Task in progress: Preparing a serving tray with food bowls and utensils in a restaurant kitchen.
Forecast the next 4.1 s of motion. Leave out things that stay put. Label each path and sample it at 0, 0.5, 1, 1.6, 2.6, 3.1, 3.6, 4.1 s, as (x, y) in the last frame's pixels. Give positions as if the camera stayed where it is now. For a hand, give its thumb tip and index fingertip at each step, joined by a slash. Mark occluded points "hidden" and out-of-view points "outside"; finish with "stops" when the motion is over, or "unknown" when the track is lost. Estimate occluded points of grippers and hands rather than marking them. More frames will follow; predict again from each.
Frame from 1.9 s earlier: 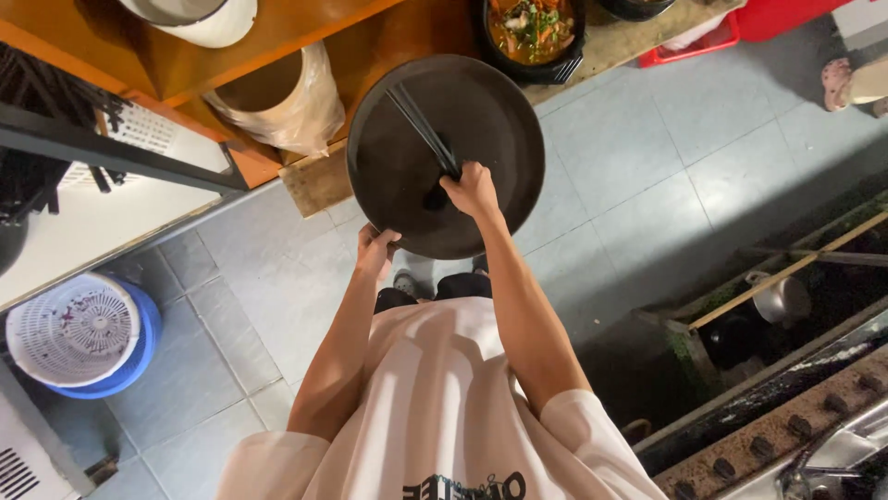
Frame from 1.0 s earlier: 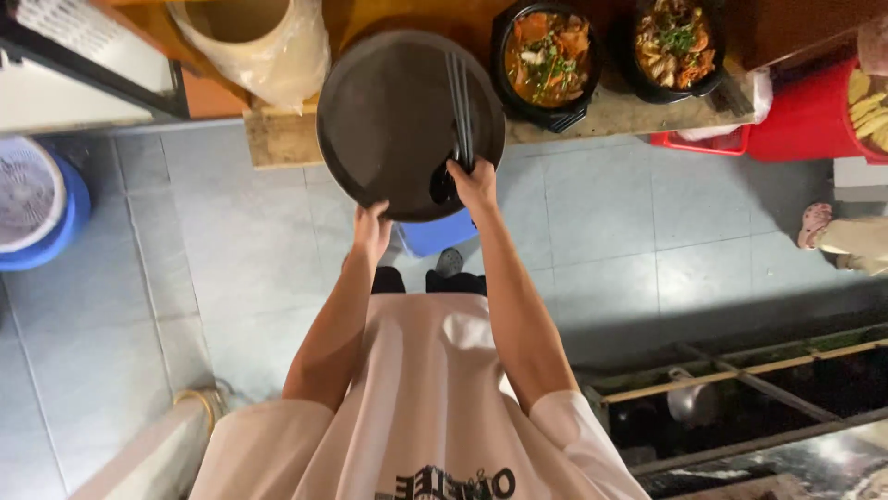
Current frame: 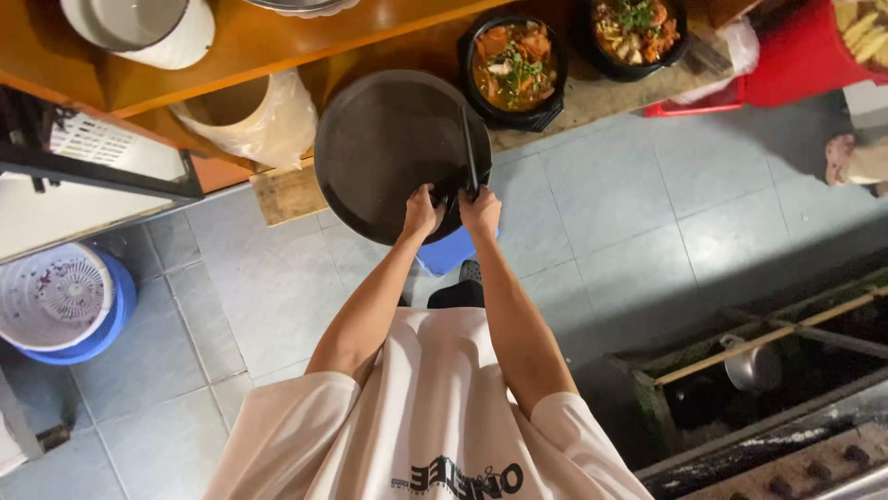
bunch of black chopsticks and spoons: (465, 169) (445, 191) (446, 188) (468, 171) (478, 181) (478, 178) (440, 211) (440, 211)
left hand: (444, 203)/(432, 185) (425, 186)/(428, 187) (426, 182)/(436, 195) (459, 192)/(450, 181) (434, 214)/(435, 216) (443, 220)/(441, 211) (454, 149)/(454, 146) (456, 61)/(449, 51)
right hand: (463, 190)/(475, 197) (455, 210)/(464, 200) (441, 220)/(453, 214) (461, 208)/(468, 211) (440, 204)/(449, 199) (437, 213)/(459, 203) (532, 183)/(535, 173) (570, 135)/(579, 134)

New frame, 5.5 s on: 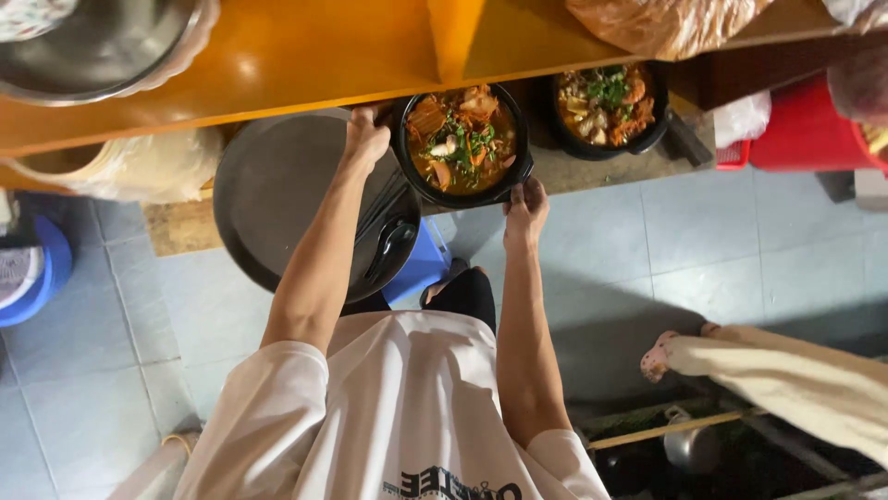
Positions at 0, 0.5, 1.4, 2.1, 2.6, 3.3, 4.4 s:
bunch of black chopsticks and spoons: (384, 222) (384, 222) (384, 222) (384, 222) (384, 222) (384, 222) (379, 194)
black bowl of orange kimchi soup: (461, 140) (346, 148) (263, 169) (274, 144) stops
left hand: (380, 127)/(382, 101) (283, 163)/(279, 147) (211, 170)/(216, 160) (245, 201)/(250, 195) (227, 196)/(251, 178) (227, 200)/(252, 181) (316, 253)/(309, 236)
right hand: (518, 180)/(518, 173) (423, 162)/(421, 154) (354, 175)/(354, 163) (366, 169)/(369, 153) (366, 173)/(368, 156) (354, 181)/(365, 146) (361, 253)/(362, 239)

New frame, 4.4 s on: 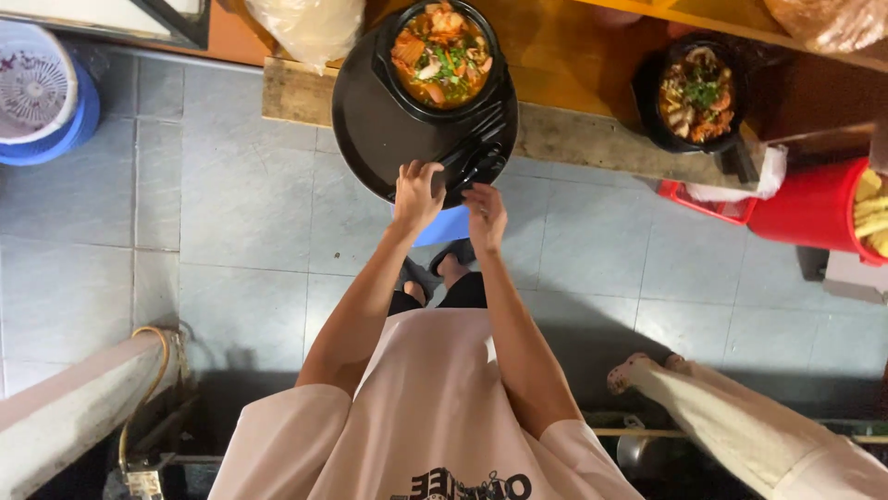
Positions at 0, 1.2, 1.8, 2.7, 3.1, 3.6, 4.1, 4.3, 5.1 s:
bunch of black chopsticks and spoons: (466, 156) (468, 157) (472, 152) (612, 191) (705, 197) (739, 188) (748, 180) (754, 182) (728, 183)
black bowl of mushroom and shrimp soup: (697, 94) (697, 94) (697, 94) (697, 94) (697, 94) (697, 94) (697, 94) (723, 148) (697, 171)
left hand: (438, 187)/(439, 169) (423, 180)/(422, 164) (442, 190)/(435, 186) (585, 215)/(577, 217) (671, 242)/(675, 217) (607, 123)/(604, 120) (612, 113)/(608, 99) (596, 124)/(590, 105) (586, 154)/(586, 143)
right hand: (476, 199)/(479, 186) (465, 194)/(463, 193) (457, 175)/(479, 179) (597, 195)/(599, 195) (692, 199)/(687, 207) (737, 191)/(730, 200) (742, 181)/(744, 174) (743, 180)/(747, 176) (704, 196)/(717, 200)

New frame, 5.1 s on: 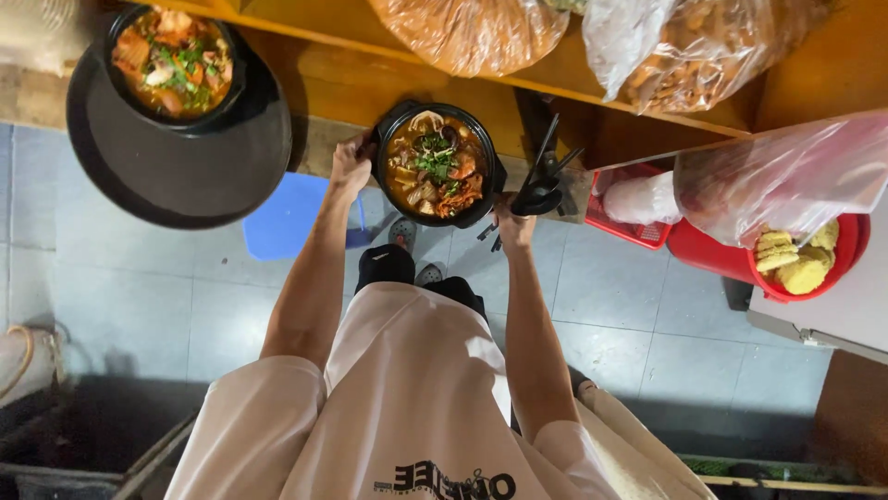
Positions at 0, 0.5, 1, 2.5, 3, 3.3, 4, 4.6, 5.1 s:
bunch of black chopsticks and spoons: (533, 189) (429, 178) (358, 170) (309, 171) (309, 166) (326, 157) (331, 144) (330, 146) (350, 151)
black bowl of mushroom and shrimp soup: (436, 164) (297, 169) (206, 165) (142, 142) (145, 138) (161, 132) (173, 126) (178, 126) (202, 128)
left hand: (373, 146)/(375, 134) (253, 158)/(258, 140) (181, 164)/(180, 147) (125, 142)/(130, 128) (132, 139)/(137, 126) (139, 137)/(147, 121) (156, 135)/(157, 120) (161, 138)/(157, 121) (173, 137)/(174, 120)
right hand: (496, 199)/(506, 204) (392, 187)/(400, 198) (323, 186)/(330, 196) (275, 174)/(275, 183) (274, 169)/(281, 182) (290, 163)/(293, 170) (298, 154)/(301, 160) (296, 154)/(300, 155) (317, 159)/(323, 171)

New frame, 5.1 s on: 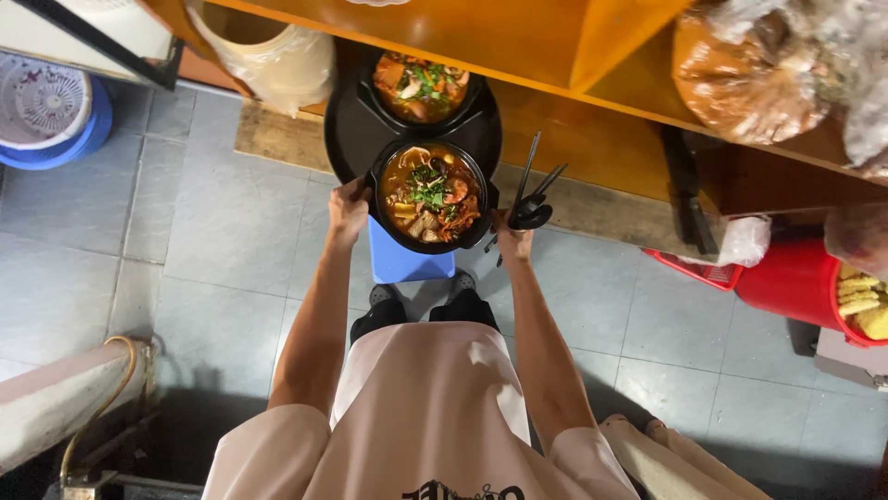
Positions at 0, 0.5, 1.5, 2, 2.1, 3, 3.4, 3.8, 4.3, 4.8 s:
bunch of black chopsticks and spoons: (527, 207) (599, 220) (657, 222) (663, 229) (661, 238) (497, 229) (474, 215) (475, 227) (481, 226) (474, 221)
black bowl of mushroom and shrimp soup: (431, 193) (524, 207) (605, 206) (598, 198) (589, 207) stops
left hand: (368, 190)/(369, 175) (441, 195)/(441, 181) (516, 187)/(514, 186) (504, 191)/(508, 177) (503, 191)/(504, 177) (412, 238)/(409, 201) (420, 251)/(419, 215) (416, 245)/(404, 218) (419, 249)/(411, 229) (431, 256)/(424, 240)
right hand: (493, 212)/(500, 224) (565, 225)/(570, 234) (626, 235)/(636, 237) (620, 231)/(620, 234) (621, 235)/(625, 226) (473, 240)/(479, 253) (455, 233)/(467, 244) (459, 251)/(479, 258) (466, 251)/(478, 260) (458, 248)/(474, 257)

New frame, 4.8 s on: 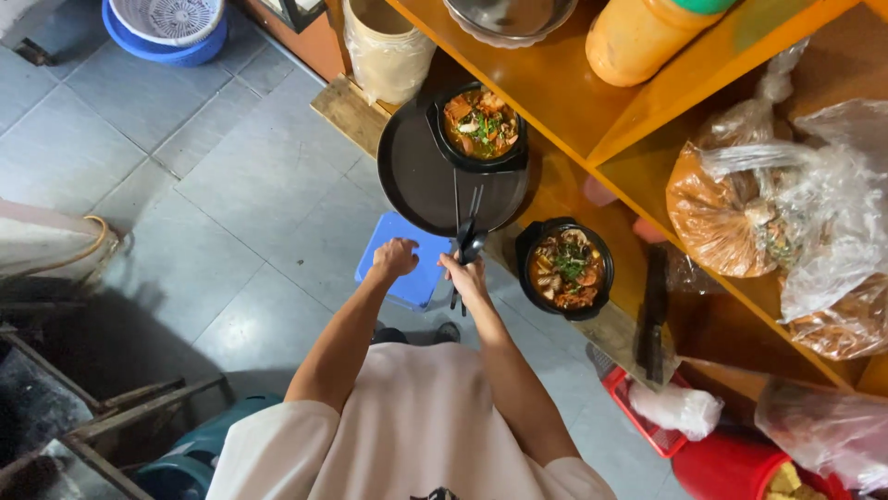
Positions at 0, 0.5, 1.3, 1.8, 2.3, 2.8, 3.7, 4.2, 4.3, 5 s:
bunch of black chopsticks and spoons: (466, 240) (468, 243) (475, 234) (476, 235) (517, 238) (487, 203) (485, 209) (475, 194) stops
left hand: (416, 260)/(417, 245) (417, 243)/(423, 217) (415, 254)/(418, 226) (417, 255)/(419, 225) (486, 276)/(490, 268) (470, 244)/(490, 251) (456, 255)/(458, 255) (461, 249)/(462, 249) (462, 246)/(463, 244) (560, 274)/(568, 264)
right hand: (442, 256)/(451, 270) (445, 256)/(449, 268) (459, 253)/(460, 250) (456, 250)/(457, 252) (494, 239)/(490, 245) (471, 222)/(477, 239) (484, 228)/(501, 223) (480, 233)/(502, 208) (487, 238)/(504, 216) (612, 297)/(632, 293)

